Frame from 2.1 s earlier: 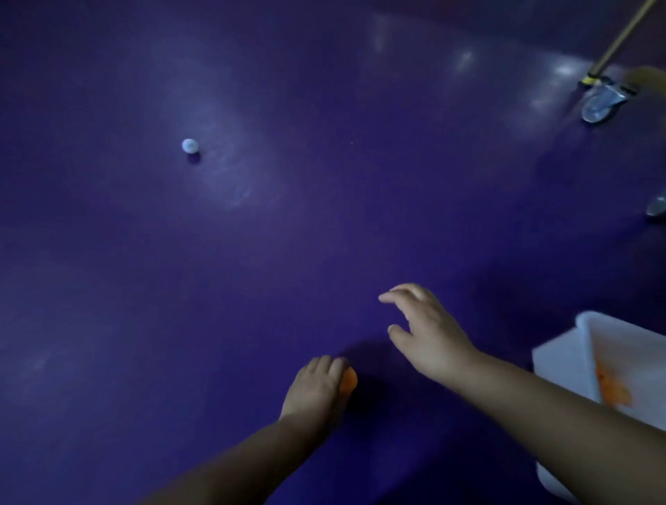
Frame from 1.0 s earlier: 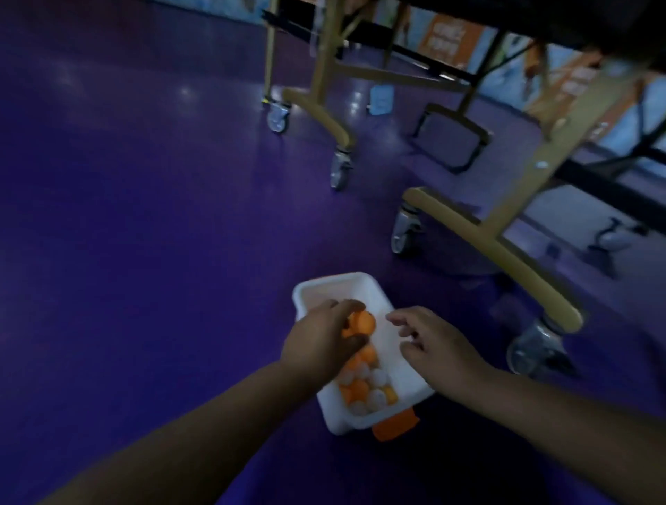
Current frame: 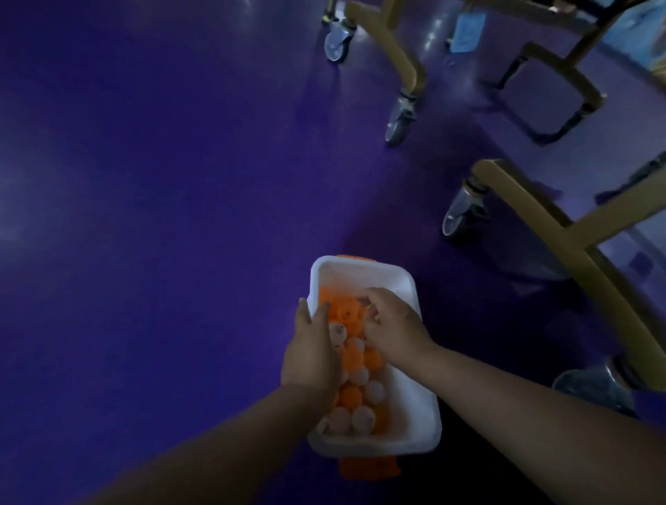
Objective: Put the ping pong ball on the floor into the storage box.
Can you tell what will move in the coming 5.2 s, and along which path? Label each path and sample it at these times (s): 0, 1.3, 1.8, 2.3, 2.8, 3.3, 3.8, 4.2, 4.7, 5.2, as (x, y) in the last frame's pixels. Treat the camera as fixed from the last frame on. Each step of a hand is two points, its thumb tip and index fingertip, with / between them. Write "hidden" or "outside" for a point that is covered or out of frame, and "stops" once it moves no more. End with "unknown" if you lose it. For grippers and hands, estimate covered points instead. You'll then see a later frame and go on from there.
white storage box with orange latches: (369, 356) hidden outside outside outside hidden hidden hidden hidden hidden

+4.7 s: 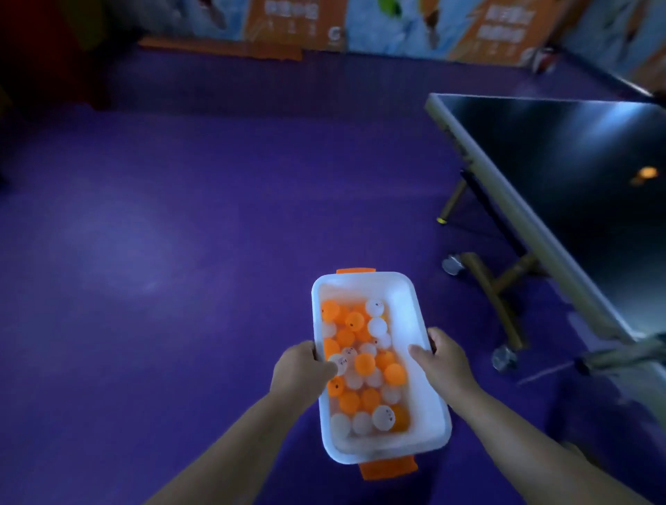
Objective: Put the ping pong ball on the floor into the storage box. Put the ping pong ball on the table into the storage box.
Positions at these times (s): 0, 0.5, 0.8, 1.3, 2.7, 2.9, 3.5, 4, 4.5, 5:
white storage box with orange latches: (379, 365) (569, 429) (607, 459) outside (659, 461) (640, 455) (479, 363) (473, 247) (509, 168) (503, 121)
left hand: (328, 366)/(322, 368) (514, 402)/(511, 402) (562, 417)/(550, 414) (615, 448)/(616, 447) (624, 413)/(617, 411) (609, 407)/(602, 403) (463, 327)/(465, 326) (445, 233)/(443, 233) (484, 161)/(479, 162) (485, 113)/(482, 113)
right hand: (411, 348)/(416, 352) (613, 428)/(619, 432) (650, 471)/(658, 476) outside outside outside (547, 341)/(539, 329) (525, 246)/(519, 237) (548, 167)/(543, 163) (542, 133)/(542, 130)

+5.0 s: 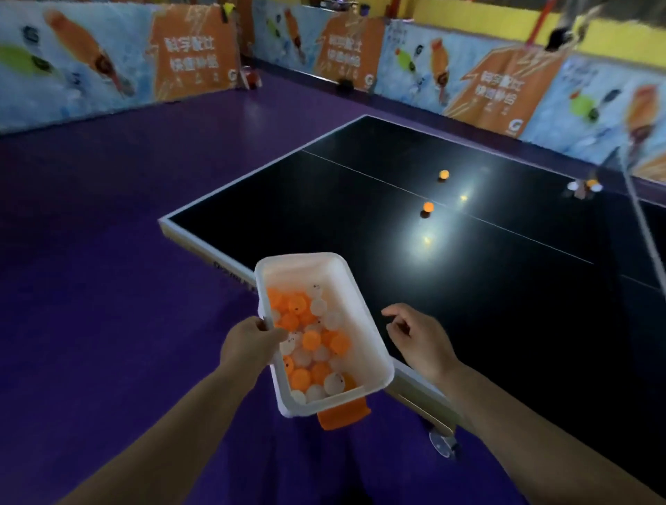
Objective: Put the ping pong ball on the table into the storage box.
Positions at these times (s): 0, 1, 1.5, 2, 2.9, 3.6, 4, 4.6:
white storage box with orange latches: (322, 332) (381, 207) (373, 204) (367, 202) (151, 195) (40, 170) (25, 145) (81, 105)
orange ping pong ball: (428, 207) (428, 207) (423, 204) (407, 184) hidden hidden hidden hidden
left hand: (284, 332)/(279, 334) (359, 205)/(353, 211) (353, 202)/(348, 207) (349, 203)/(344, 207) (118, 201)/(117, 209) (5, 176)/(2, 184) outside (61, 101)/(57, 102)
right hand: (389, 325)/(381, 313) (421, 206)/(418, 199) (416, 209)/(414, 202) (402, 175)/(405, 177) (182, 178)/(182, 174) (71, 156)/(72, 151) (51, 134)/(54, 133) (104, 110)/(105, 109)

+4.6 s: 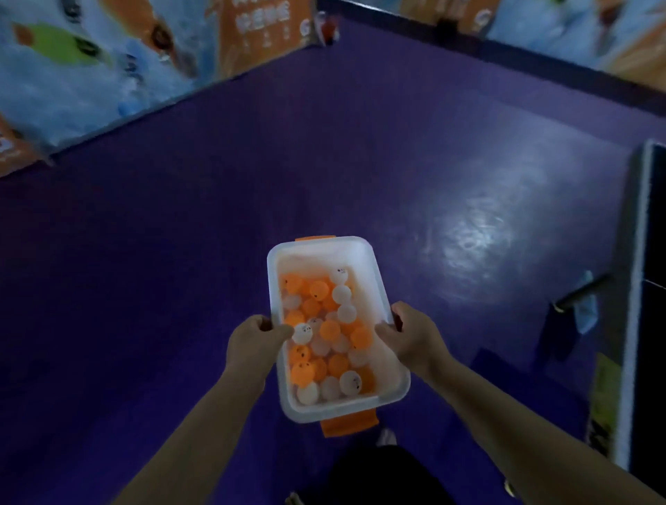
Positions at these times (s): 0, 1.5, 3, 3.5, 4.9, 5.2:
white storage box with orange latches: (336, 328) (550, 91) outside outside outside outside
left hand: (293, 328)/(285, 330) (532, 80)/(526, 79) outside outside outside outside
right hand: (379, 326)/(391, 332) (567, 103)/(571, 106) outside outside outside outside

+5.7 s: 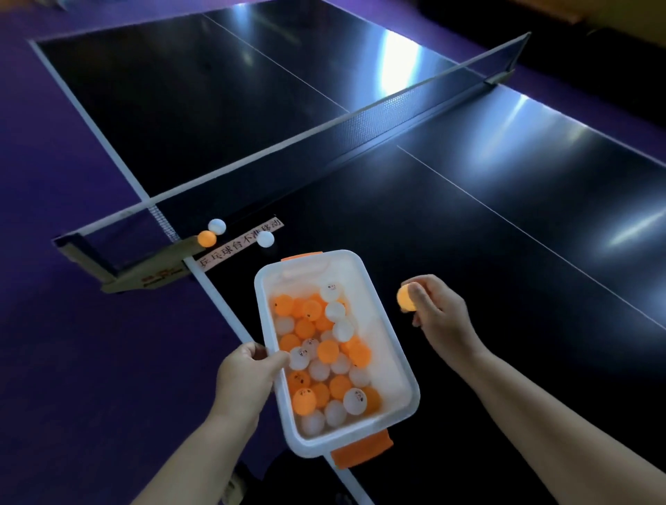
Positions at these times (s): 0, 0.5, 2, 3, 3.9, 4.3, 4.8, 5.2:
white storage box with orange latches: (335, 352) (124, 341) (107, 300) (93, 311) (33, 420) outside outside outside
orange ping pong ball: (409, 298) (190, 376) (158, 318) (148, 332) (117, 434) outside outside outside
white ping pong ball: (265, 238) (265, 238) (220, 336) (209, 338) (210, 383) (221, 426) outside outside
orange ping pong ball: (206, 238) (206, 238) (206, 238) (157, 220) hidden hidden hidden hidden
left hand: (286, 357)/(283, 359) (111, 350)/(103, 362) (91, 337)/(64, 347) (77, 346)/(66, 355) (34, 434)/(17, 449) outside outside outside
right hand: (410, 285)/(401, 290) (254, 270)/(245, 271) (200, 224)/(194, 215) (138, 214)/(163, 217) (166, 338)/(151, 332) (225, 443)/(209, 439) outside outside

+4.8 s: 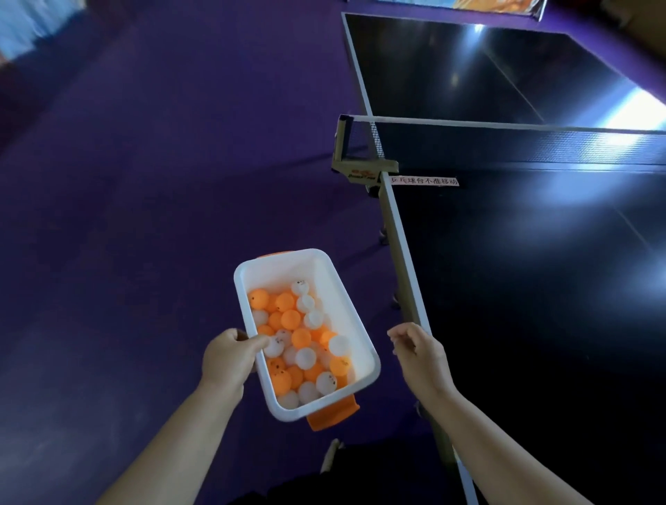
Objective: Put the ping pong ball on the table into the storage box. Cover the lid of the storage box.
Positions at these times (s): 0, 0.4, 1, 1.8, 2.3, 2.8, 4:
white storage box with orange latches: (305, 333) (208, 477) outside (345, 478) (345, 492) stops
blue lid with orange handle: hidden outside outside outside outside outside (362, 470)
orange ping pong ball: (339, 364) outside hidden hidden hidden hidden hidden
white ping pong ball: (338, 346) (257, 488) hidden hidden hidden hidden hidden
left hand: (269, 339)/(259, 345) (183, 459)/(169, 461) outside (318, 452)/(317, 445) (346, 467)/(347, 448) outside (332, 454)/(335, 444)
right hand: (398, 339)/(386, 335) (320, 461)/(312, 451) outside (349, 496)/(350, 498) outside outside outside

